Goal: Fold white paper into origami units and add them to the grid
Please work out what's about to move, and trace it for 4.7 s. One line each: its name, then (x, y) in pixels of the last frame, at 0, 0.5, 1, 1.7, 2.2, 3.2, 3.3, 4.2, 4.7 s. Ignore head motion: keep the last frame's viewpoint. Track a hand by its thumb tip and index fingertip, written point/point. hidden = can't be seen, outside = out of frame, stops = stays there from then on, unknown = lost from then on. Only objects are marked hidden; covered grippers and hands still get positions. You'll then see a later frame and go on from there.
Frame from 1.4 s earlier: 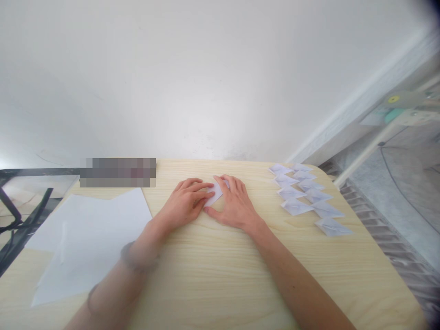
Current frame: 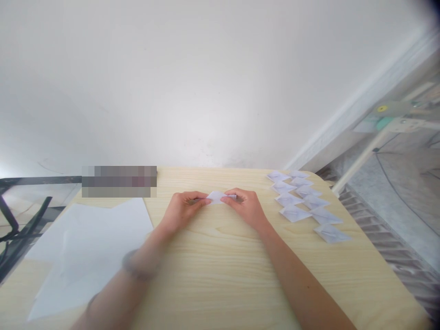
folded white origami paper: (216, 196) (216, 195) (214, 198) (211, 190) (209, 200) (212, 196) (210, 199) (201, 215) (194, 215)
left hand: (209, 201)/(212, 201) (210, 199)/(211, 193) (208, 198)/(208, 193) (207, 196)/(206, 191) (212, 201)/(210, 195) (209, 198)/(208, 190) (211, 200)/(212, 194) (209, 201)/(213, 207) (206, 200)/(207, 209)
right hand: (224, 199)/(222, 198) (227, 196)/(226, 192) (229, 194)/(226, 190) (230, 196)/(224, 190) (223, 198)/(219, 190) (225, 195)/(221, 193) (223, 198)/(219, 194) (220, 204)/(215, 202) (219, 208)/(211, 205)

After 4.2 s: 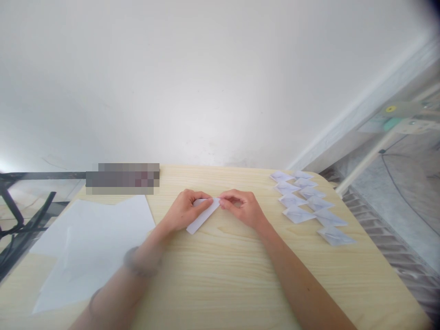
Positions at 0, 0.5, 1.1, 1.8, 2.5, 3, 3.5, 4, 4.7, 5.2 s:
folded white origami paper: (203, 214) (196, 214) (195, 217) (196, 218) (210, 199) (209, 195) (211, 197) (211, 190) (212, 192) (211, 194)
left hand: (212, 200)/(215, 206) (208, 199)/(210, 208) (211, 203)/(209, 211) (211, 205)/(212, 210) (198, 185)/(207, 184) (211, 203)/(213, 201) (210, 199)/(212, 191) (206, 193)/(204, 193) stops
right hand: (223, 203)/(218, 201) (221, 207)/(214, 204) (221, 209)/(215, 206) (219, 208)/(221, 219) (231, 193)/(231, 203) (222, 198)/(218, 193) (226, 194)/(224, 188) (226, 195)/(224, 193) (226, 194)/(221, 189) (224, 195)/(218, 194)

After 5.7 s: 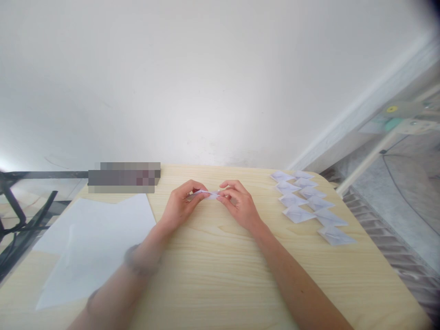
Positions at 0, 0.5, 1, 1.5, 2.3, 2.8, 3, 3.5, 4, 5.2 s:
folded white origami paper: (211, 194) (213, 186) (214, 187) (215, 189) (208, 198) (207, 198) (204, 206) (200, 210) (197, 213) (200, 214)
left hand: (207, 194)/(206, 194) (203, 190)/(201, 184) (206, 194)/(205, 188) (208, 197)/(211, 194) (213, 202)/(215, 198) (210, 196)/(212, 197) (213, 198)/(213, 202) (211, 197)/(212, 203) (209, 198)/(211, 206) (214, 201)/(214, 207)
right hand: (222, 198)/(218, 198) (230, 191)/(225, 187) (231, 189)/(227, 186) (232, 189)/(227, 188) (223, 196)/(217, 197) (222, 197)/(222, 190) (223, 198)/(222, 196) (221, 202)/(215, 200) (220, 204)/(212, 203) (220, 202)/(219, 210)

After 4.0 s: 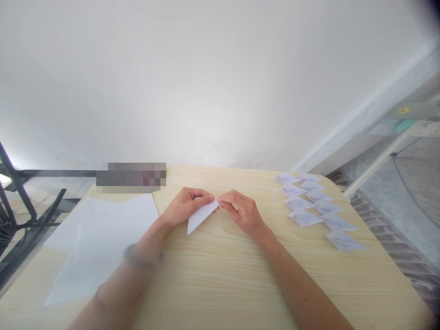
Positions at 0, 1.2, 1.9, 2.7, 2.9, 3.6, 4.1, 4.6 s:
folded white origami paper: (201, 214) (205, 215) (219, 190) (220, 189) (220, 189) (220, 195) stops
left hand: (214, 199)/(215, 207) (219, 202)/(218, 208) (215, 194)/(219, 188) (215, 196)/(221, 204) (215, 197)/(221, 204) (215, 198)/(220, 206) (216, 199)/(219, 208) (215, 197)/(219, 202)
right hand: (225, 205)/(217, 204) (225, 203)/(223, 211) (238, 189)/(235, 197) (235, 190)/(234, 200) (236, 190)/(235, 201) (234, 191)/(236, 203) (230, 194)/(226, 198) (234, 190)/(230, 205)

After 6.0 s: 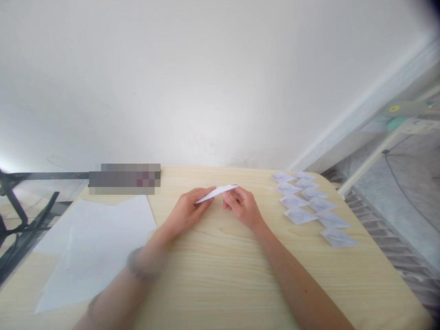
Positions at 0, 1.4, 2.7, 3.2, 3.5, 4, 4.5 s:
folded white origami paper: (217, 192) (225, 193) (215, 211) (212, 203) (212, 207) stops
left hand: (212, 200)/(219, 191) (215, 207)/(217, 182) (213, 197)/(220, 202) (210, 191)/(211, 193) (212, 194)/(212, 194) stops
right hand: (225, 195)/(222, 198) (229, 195)/(232, 203) (219, 204)/(222, 209) (230, 194)/(223, 193) (220, 197)/(221, 202) (217, 201)/(217, 202) (218, 200)/(217, 204)

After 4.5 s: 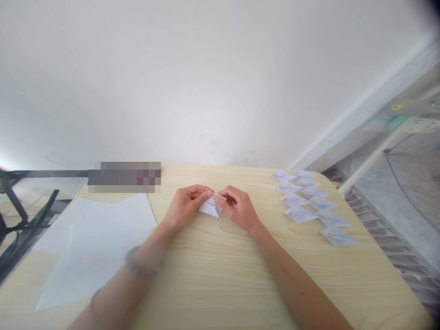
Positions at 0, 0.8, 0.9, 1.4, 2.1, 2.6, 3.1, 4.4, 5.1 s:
folded white origami paper: (211, 206) (212, 205) (212, 205) (211, 204) (210, 207) (210, 208) (215, 193) (212, 199) (215, 199)
left hand: (213, 193)/(214, 194) (213, 193)/(213, 192) (212, 192)/(212, 191) (210, 192)/(211, 186) (212, 194)/(211, 189) (212, 197)/(214, 190) (213, 195)/(217, 192) (218, 203)/(216, 198) (218, 209)/(217, 212)
right hand: (219, 199)/(218, 203) (220, 197)/(220, 204) (219, 197)/(221, 205) (219, 197)/(222, 207) (218, 200)/(220, 209) (217, 201)/(217, 209) (227, 191)/(223, 196) (222, 197)/(220, 202) (223, 195)/(221, 200)

